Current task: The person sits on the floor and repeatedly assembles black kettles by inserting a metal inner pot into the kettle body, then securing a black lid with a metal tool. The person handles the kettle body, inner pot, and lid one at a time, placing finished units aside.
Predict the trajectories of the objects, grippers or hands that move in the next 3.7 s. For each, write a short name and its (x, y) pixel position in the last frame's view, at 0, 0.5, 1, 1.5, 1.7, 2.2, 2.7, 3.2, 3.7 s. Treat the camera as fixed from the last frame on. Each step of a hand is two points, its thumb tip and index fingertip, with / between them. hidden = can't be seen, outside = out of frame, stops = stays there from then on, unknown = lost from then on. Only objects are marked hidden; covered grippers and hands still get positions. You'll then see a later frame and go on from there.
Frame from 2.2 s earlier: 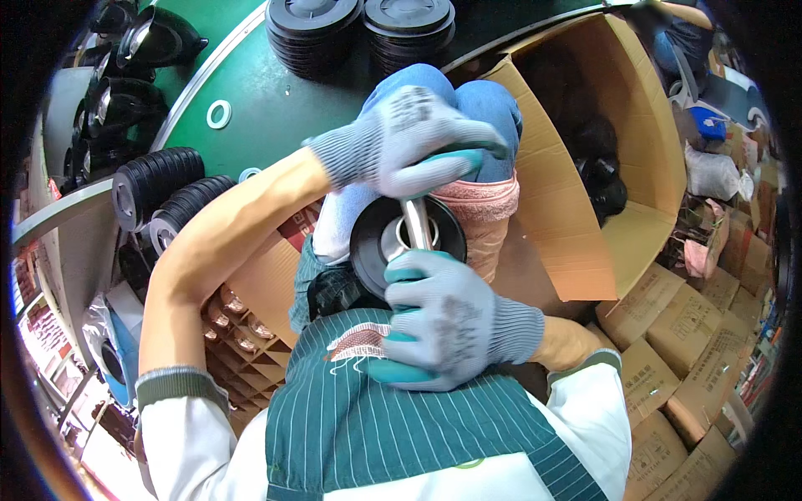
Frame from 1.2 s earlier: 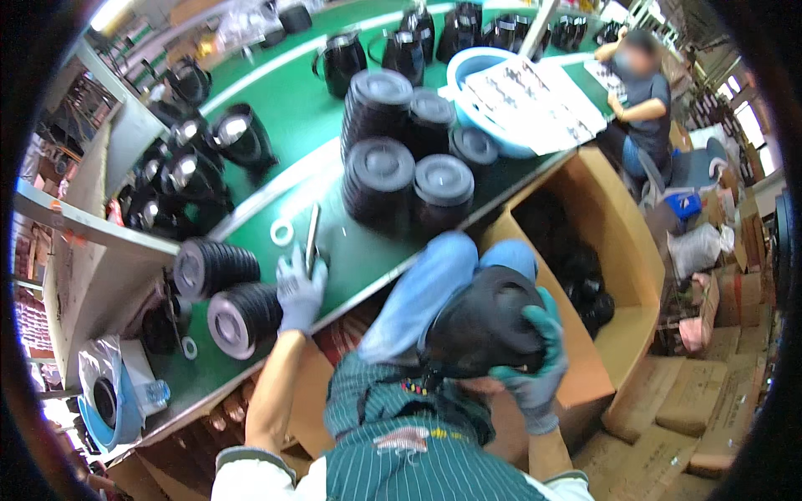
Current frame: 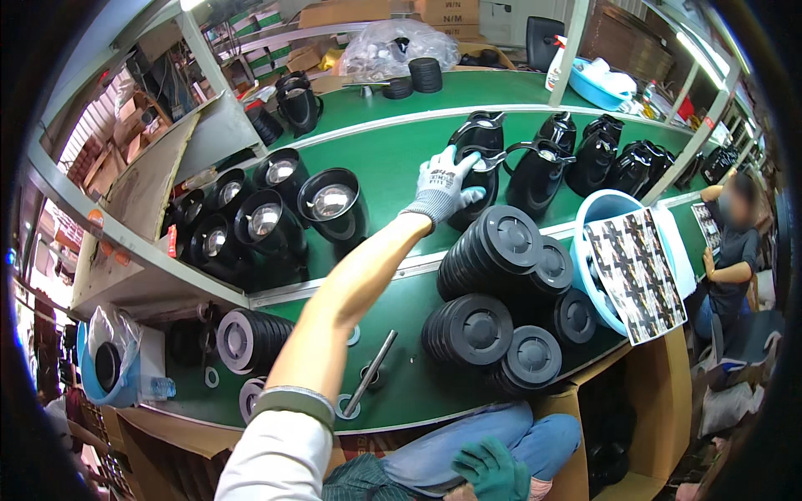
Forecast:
black kettle: (333, 207) (364, 228) (437, 475) (366, 473) (322, 485) (305, 470) (394, 477) (415, 474) (425, 454)
round black lid: (254, 401) (254, 401) (254, 401) (254, 401) (254, 401) (297, 409) outside outside (498, 491)
left hand: (477, 192)/(473, 159) (354, 275)/(357, 249) (350, 477)/(354, 455) (347, 461)/(355, 440) (314, 488)/(325, 474) (317, 479)/(324, 461) (387, 486)/(409, 461) (409, 473)/(439, 462) (380, 427)/(388, 407)
right hand: (516, 465)/(483, 443) (457, 478)/(459, 432) outside outside (346, 470)/(351, 426) (295, 449)/(298, 397) outside outside outside/(511, 466)

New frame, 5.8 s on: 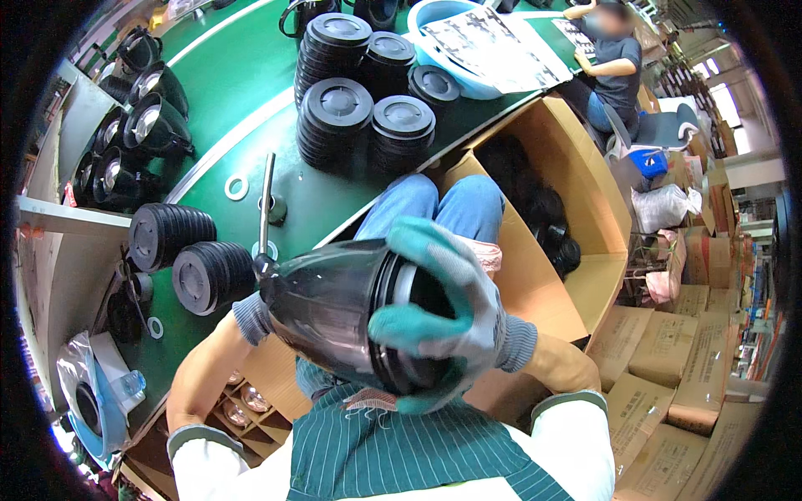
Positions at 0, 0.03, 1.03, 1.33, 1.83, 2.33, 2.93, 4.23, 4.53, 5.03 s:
metal T-handle wrench: (269, 207) (269, 207) (269, 207) (269, 207) (269, 207) (269, 207) (269, 207) (431, 237) (478, 221) (444, 260)
black kettle: (345, 311) (344, 313) (343, 257) (345, 244) (361, 267) (351, 265) (352, 280) (422, 283) (408, 292) (408, 292)
round black lid: (414, 319) (410, 322) (430, 250) (434, 230) (446, 259) (437, 259) (441, 290) (426, 275) (412, 284) (412, 284)
left hand: (343, 332)/(369, 301) (346, 334)/(373, 304) (291, 247)/(304, 233) (282, 231)/(286, 206) (300, 249)/(303, 225) (298, 245)/(299, 219) (289, 259)/(299, 242) (392, 280)/(402, 218) (476, 310)/(469, 230) (408, 256)/(400, 185)
right hand: (395, 379)/(371, 323) (394, 378)/(367, 333) (424, 302)/(424, 167) (462, 229)/(446, 197) (439, 258)/(432, 216) (429, 299)/(445, 228) (444, 352)/(462, 217) (520, 230)/(465, 197) (469, 192)/(440, 169) (487, 244)/(454, 249)

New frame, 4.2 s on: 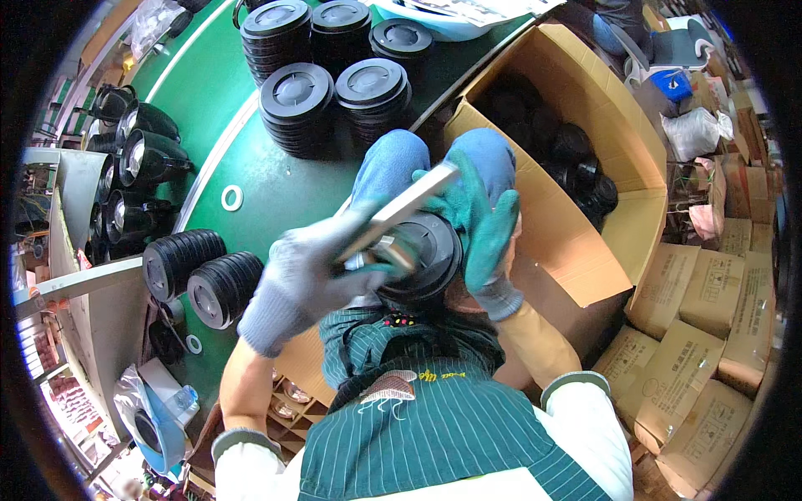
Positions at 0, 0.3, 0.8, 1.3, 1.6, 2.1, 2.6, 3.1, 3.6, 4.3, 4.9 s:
metal T-handle wrench: (391, 225) (444, 194) (403, 256) (409, 257) (369, 240) (257, 200) stops
black kettle: (416, 266) (402, 278) (402, 278) (402, 278) (402, 278) (405, 255) (263, 201) (197, 57) (216, 42) stops
black kettle: (148, 123) (148, 123) (148, 123) (148, 123) (148, 123) (148, 123) (148, 123) (148, 123) (154, 123) (124, 99) (326, 225)
round black lid: (421, 254) (402, 271) (402, 271) (402, 271) (402, 271) (415, 244) hidden hidden hidden hidden hidden
left hand: (373, 273)/(370, 203) (473, 294)/(446, 201) (374, 249)/(347, 172) (480, 181)/(491, 177) (337, 149)/(366, 177) (272, 212)/(261, 214) (263, 264)/(216, 246) (199, 52)/(180, 49) (155, 103)/(140, 100) (116, 148)/(102, 124) (298, 280)/(269, 239)
right hand: (517, 187)/(451, 156) (443, 153)/(406, 134) (478, 211)/(441, 223) (372, 383)/(393, 361) (399, 376)/(394, 314) (413, 309)/(438, 225) (343, 136)/(307, 156) (162, 260)/(164, 237) (300, 190)/(321, 153) (218, 188)/(156, 121) (367, 282)/(388, 229)

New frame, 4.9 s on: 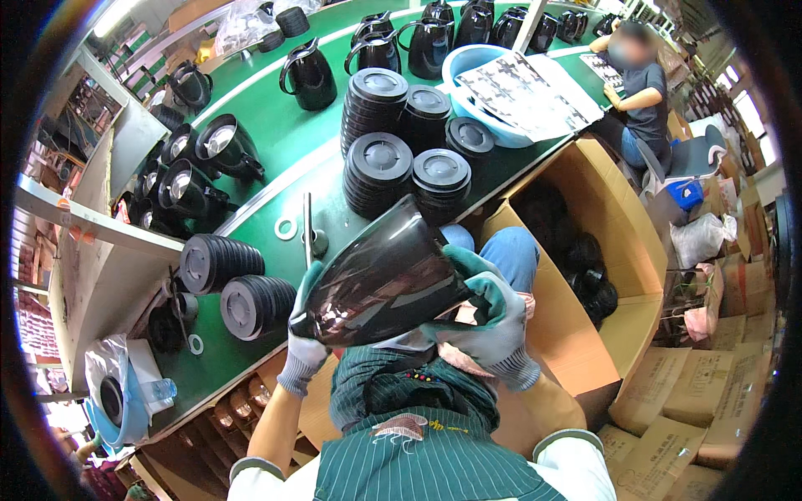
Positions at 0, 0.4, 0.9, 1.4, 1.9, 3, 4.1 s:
black kettle: (382, 278) (369, 328) (305, 365) (321, 337) (366, 332) (381, 336) (267, 404)
left hand: (342, 318)/(325, 275) (329, 336)/(327, 312) (275, 366)/(290, 351) (252, 360)/(241, 312) (282, 353)/(279, 298) (327, 362)/(325, 302) (256, 400)/(285, 377)
right hand: (426, 328)/(453, 291) (424, 368)/(426, 322) (311, 382)/(288, 359) (375, 310)/(359, 286) (394, 321)/(385, 288) (413, 357)/(399, 316) (261, 340)/(228, 297)

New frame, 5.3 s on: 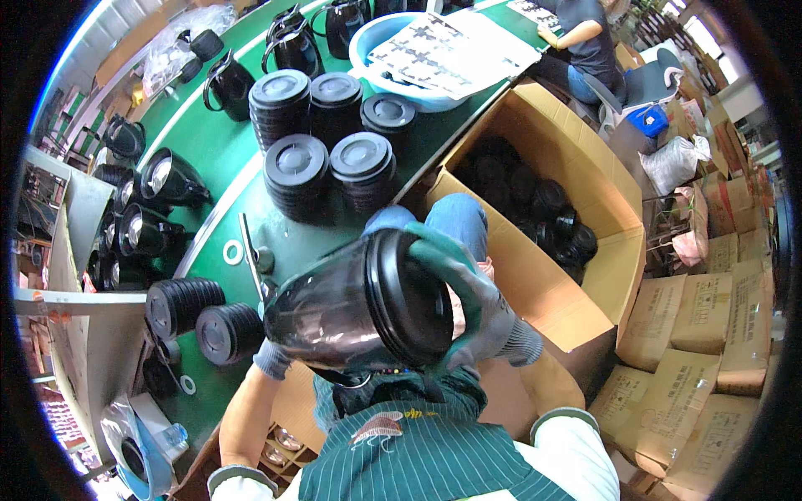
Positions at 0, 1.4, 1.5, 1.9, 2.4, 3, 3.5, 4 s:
black kettle: (351, 307) (349, 333) (360, 302) (330, 297) (336, 308) (344, 318) (421, 276) (389, 327)
round black lid: (414, 298) (367, 333) (389, 280) (404, 280) (409, 298) (390, 326) (502, 237) (385, 309)
left hand: (308, 306)/(316, 282) (346, 312)/(350, 282) (335, 307)/(348, 282) (290, 283)/(290, 268) (277, 304)/(295, 286) (291, 293)/(320, 286) (373, 305)/(361, 259) (266, 258)/(238, 253)
right hand: (435, 382)/(423, 249) (385, 394)/(349, 321) (394, 354)/(386, 259) (413, 318)/(406, 240) (414, 340)/(405, 262) (406, 407)/(371, 298) (508, 276)/(496, 234) (408, 342)/(391, 258)

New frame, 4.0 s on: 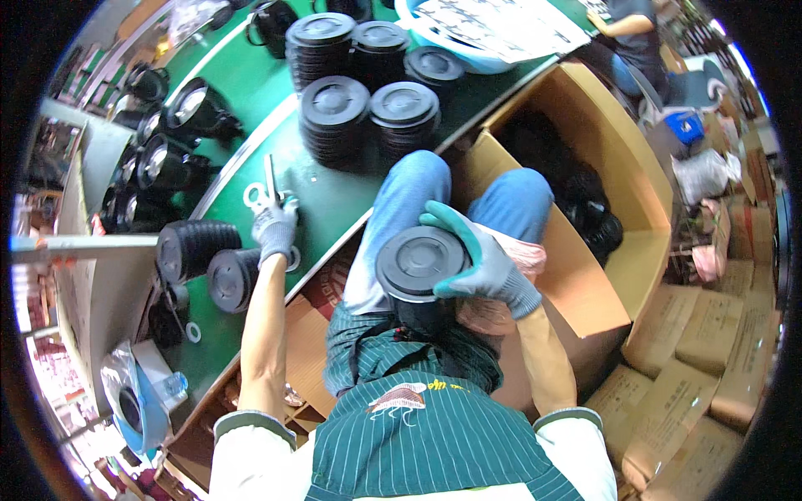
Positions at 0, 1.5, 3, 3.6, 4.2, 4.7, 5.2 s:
metal T-handle wrench: (273, 194) (437, 258) hidden (281, 188) stops
black kettle: (422, 282) (423, 285) (285, 162) (245, 57) (305, 27) stops
black kettle: (203, 110) (203, 110) (203, 110) (203, 110) (203, 110) (216, 94) (299, 206)
round black lid: (421, 262) (426, 280) hidden hidden hidden hidden hidden
left hand: (293, 200)/(264, 193) (477, 209)/(468, 215) (276, 215)/(239, 162) (246, 94)/(225, 59) (312, 35)/(293, 16) (214, 123)/(210, 109) (286, 272)/(283, 244)
right hand: (439, 301)/(432, 211) (420, 376)/(438, 357) (379, 156)/(349, 154) (383, 198)/(347, 209) (406, 218)/(378, 224) (345, 223)/(331, 199) (339, 262)/(326, 235)

